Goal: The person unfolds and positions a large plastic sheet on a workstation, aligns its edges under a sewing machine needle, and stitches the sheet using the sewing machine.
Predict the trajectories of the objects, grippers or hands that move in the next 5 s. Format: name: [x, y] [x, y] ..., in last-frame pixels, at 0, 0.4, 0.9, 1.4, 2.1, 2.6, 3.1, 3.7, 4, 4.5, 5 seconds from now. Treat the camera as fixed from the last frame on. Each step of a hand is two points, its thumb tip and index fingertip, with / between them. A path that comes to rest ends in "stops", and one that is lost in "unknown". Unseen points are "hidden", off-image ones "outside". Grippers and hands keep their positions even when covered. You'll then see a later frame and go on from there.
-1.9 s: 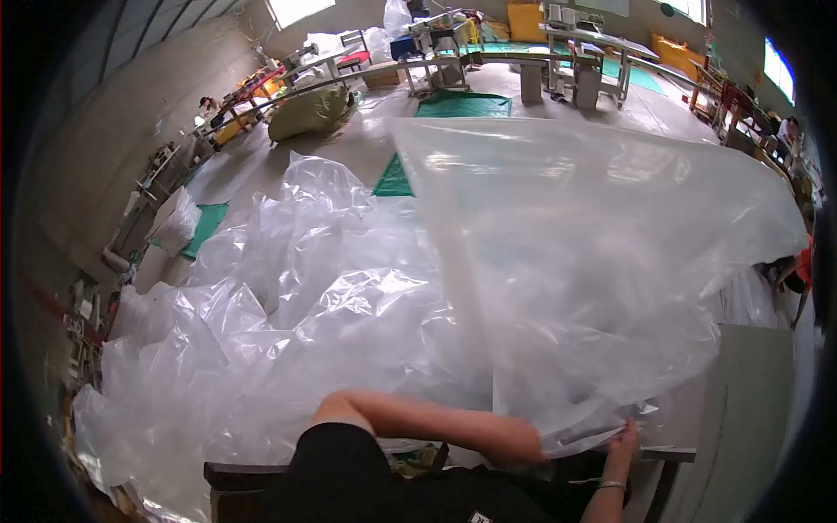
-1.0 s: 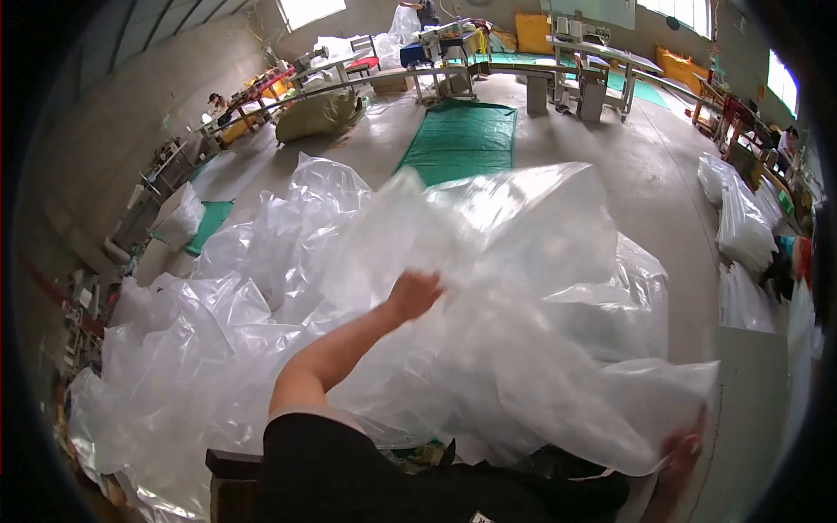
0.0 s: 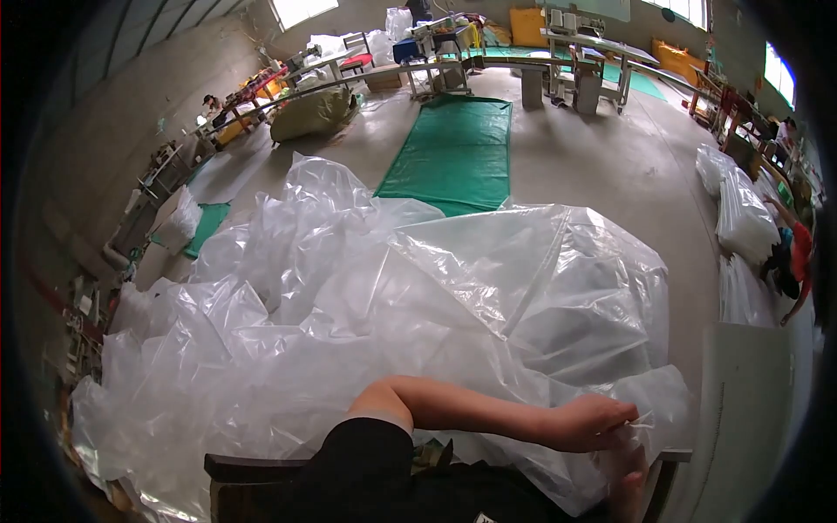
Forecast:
large translucent plastic bag: [510, 340] [512, 342] [531, 369] [557, 361] [648, 401] [647, 427] [663, 464] [676, 507] outside outside [668, 522]
left hand: [613, 448]/[630, 427] [569, 480]/[576, 466] [641, 357]/[658, 317] [573, 288]/[580, 249] [620, 292]/[640, 259] [658, 284]/[656, 286] [743, 404]/[762, 390] unknown
right hand: [632, 475]/[621, 434] [679, 416]/[665, 398] [683, 420]/[689, 403] [702, 425]/[705, 410] outside outside outside outside outside outside outside

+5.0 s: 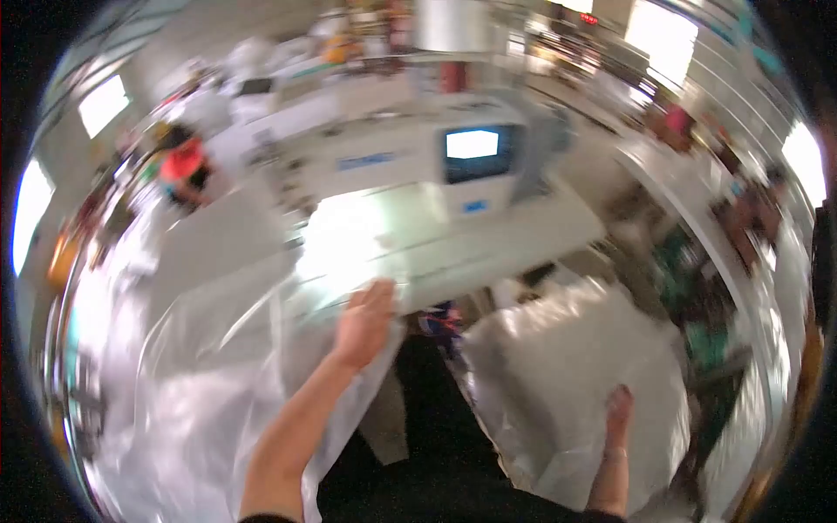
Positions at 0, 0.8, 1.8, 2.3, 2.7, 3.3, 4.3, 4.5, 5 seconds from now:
large translucent plastic bag: [229, 399] hidden [126, 445] [170, 455] [183, 437] [196, 426] [196, 422] [205, 410] [224, 392]
flat translucent plastic panel: [575, 386] [188, 327] [218, 359] [317, 425] [321, 391] [331, 416] [323, 412] [328, 379] [366, 430]
right hand: [620, 398]/[621, 389] [140, 404]/[125, 371] [241, 369]/[244, 356] [326, 400]/[328, 397] [301, 286]/[307, 280] [294, 278]/[296, 282] [234, 367]/[227, 376] [295, 418]/[296, 422] [340, 362]/[343, 354]

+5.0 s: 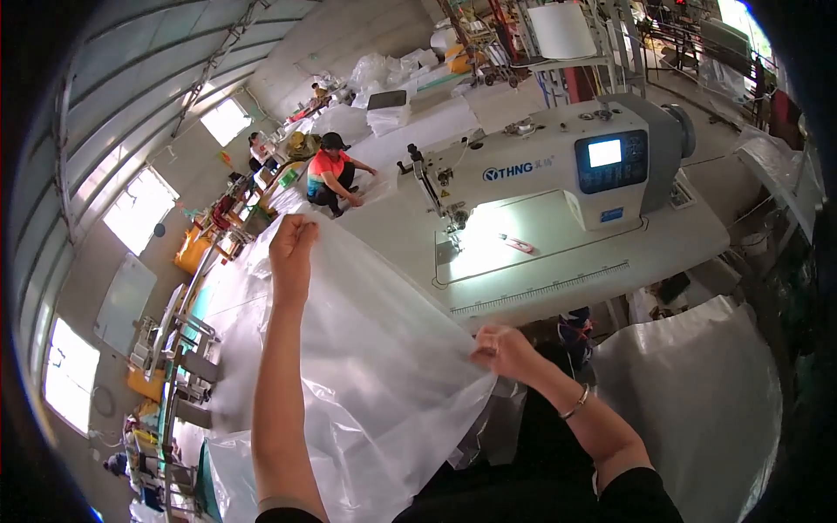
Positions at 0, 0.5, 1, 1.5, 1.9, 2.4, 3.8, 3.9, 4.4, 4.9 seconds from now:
large translucent plastic bag: [360, 373] [383, 376] [389, 383] [383, 384] [383, 385] [380, 383] [358, 370] [359, 369] [355, 366] [355, 363]
flat translucent plastic panel: [487, 425] [492, 394] [475, 365] [471, 372] [473, 366] [473, 367] [464, 358] [464, 357] [470, 356] [470, 354]
left hand: [314, 225]/[315, 226] [458, 259]/[453, 257] [461, 263]/[459, 267] [461, 262]/[460, 270] [458, 257]/[459, 263] [463, 259]/[458, 270] [473, 284]/[465, 259] [474, 282]/[466, 258] [470, 274]/[461, 258] [470, 274]/[460, 262]
right hand: [476, 359]/[480, 352] [481, 450]/[474, 449] [490, 285]/[495, 275] [471, 298]/[468, 276] [484, 318]/[487, 304] [470, 285]/[467, 269] [469, 256]/[470, 256] [471, 256]/[473, 256] [473, 218]/[477, 229] [474, 216]/[479, 221]

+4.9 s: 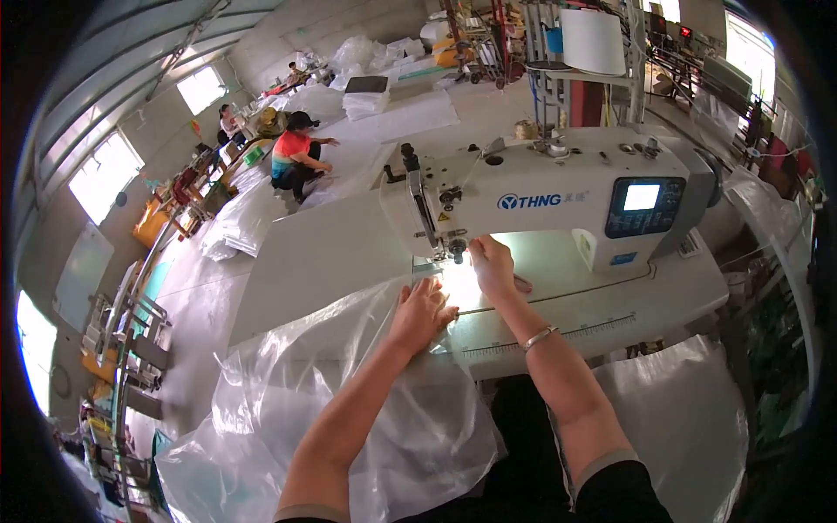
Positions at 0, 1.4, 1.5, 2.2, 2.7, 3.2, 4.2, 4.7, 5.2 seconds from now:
large translucent plastic bag: [314, 405] [319, 443] [307, 454] [303, 478] [295, 505] [294, 517] [299, 480] [299, 447] [320, 415]
flat translucent plastic panel: [458, 418] [457, 487] [445, 491] outside outside outside [427, 513] [445, 491] [453, 464]
left hand: [455, 309]/[443, 292] outside/[360, 509] outside/[344, 520] [308, 521]/[290, 502] [412, 519]/[409, 501] outside/[438, 519] outside [383, 514]/[371, 497] [269, 417]/[269, 413]
right hand: [469, 241]/[472, 246] [472, 469]/[467, 462] [466, 480]/[465, 473] outside outside/[449, 515] outside [449, 376]/[457, 367] [455, 409]/[454, 383] [449, 347]/[453, 346]

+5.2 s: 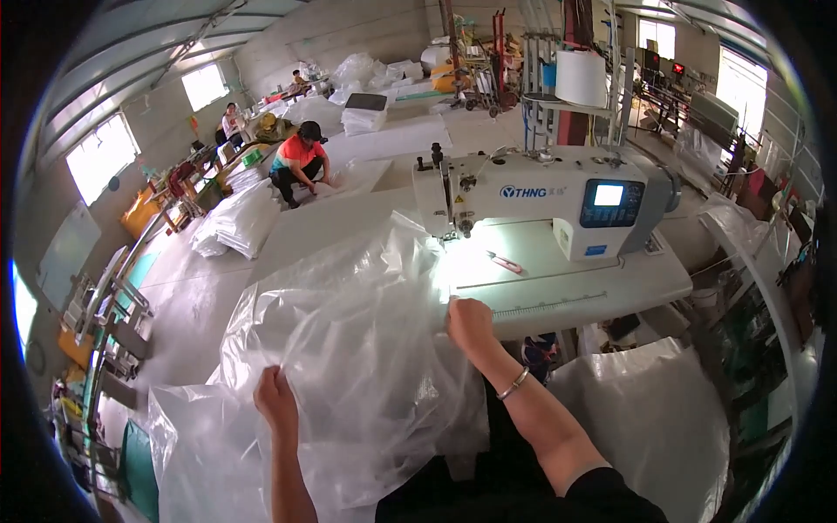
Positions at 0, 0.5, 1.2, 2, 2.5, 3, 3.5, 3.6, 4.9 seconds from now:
large translucent plastic bag: [333, 373] [330, 353] [317, 395] [327, 407] [323, 380] [319, 354] [322, 338] stops
flat translucent plastic panel: [458, 418] [457, 389] [467, 404] [461, 413] [447, 387] [435, 365] [425, 333] [434, 338] [417, 391]
left hand: [280, 375]/[280, 372] [285, 304]/[282, 297] [412, 453]/[416, 434] [433, 447]/[433, 445] [456, 461]/[463, 446] [443, 444]/[449, 432] [431, 375]/[431, 372] [442, 373]/[441, 371] [449, 297]/[451, 287]
right hand: [453, 314]/[456, 314] [450, 276]/[453, 277] [484, 420]/[491, 418] [452, 389]/[448, 391] [462, 314]/[467, 310] [451, 291]/[454, 288] [449, 279]/[452, 278] [453, 288]/[455, 287] [456, 299]/[457, 291]

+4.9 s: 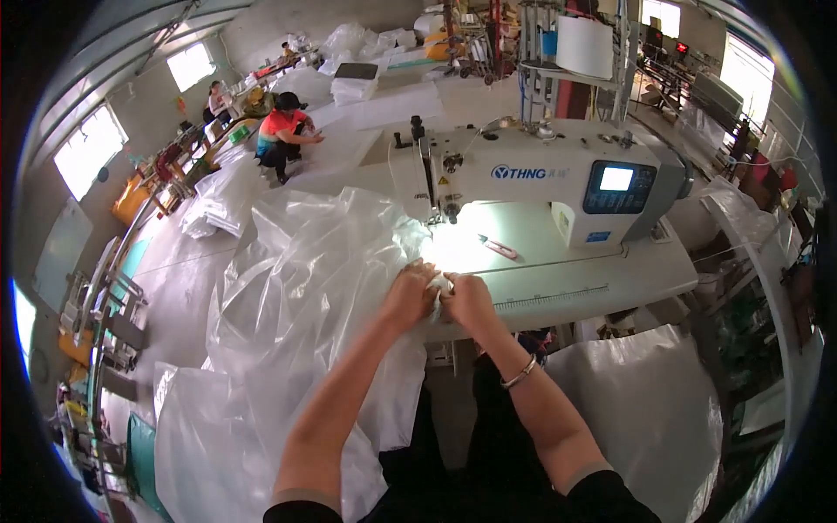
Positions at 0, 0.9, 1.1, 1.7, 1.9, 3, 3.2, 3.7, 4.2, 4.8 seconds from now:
large translucent plastic bag: [301, 340] [303, 349] [299, 346] [301, 323] [301, 319] [315, 331] [320, 331] [323, 363] [321, 401] [242, 436]
flat translucent plastic panel: [399, 392] [407, 408] [404, 410] [395, 363] [393, 358] [401, 359] [407, 364] [477, 357] [466, 395] [466, 395]
left hand: [434, 288]/[437, 276] [441, 338]/[444, 333] [444, 318]/[448, 302] [421, 289]/[433, 273] [420, 276]/[431, 262] [391, 222]/[394, 214] [322, 261]/[326, 250] [300, 401]/[295, 378] [379, 522]/[383, 509] [351, 498]/[337, 475]
right hand: [443, 289]/[444, 279] [454, 298]/[459, 297] [460, 310]/[462, 310] [441, 290]/[443, 291] [440, 282]/[442, 284] [435, 256]/[445, 259] [438, 256]/[449, 259] [456, 240]/[460, 241] [407, 425]/[407, 408] [363, 406]/[364, 385]

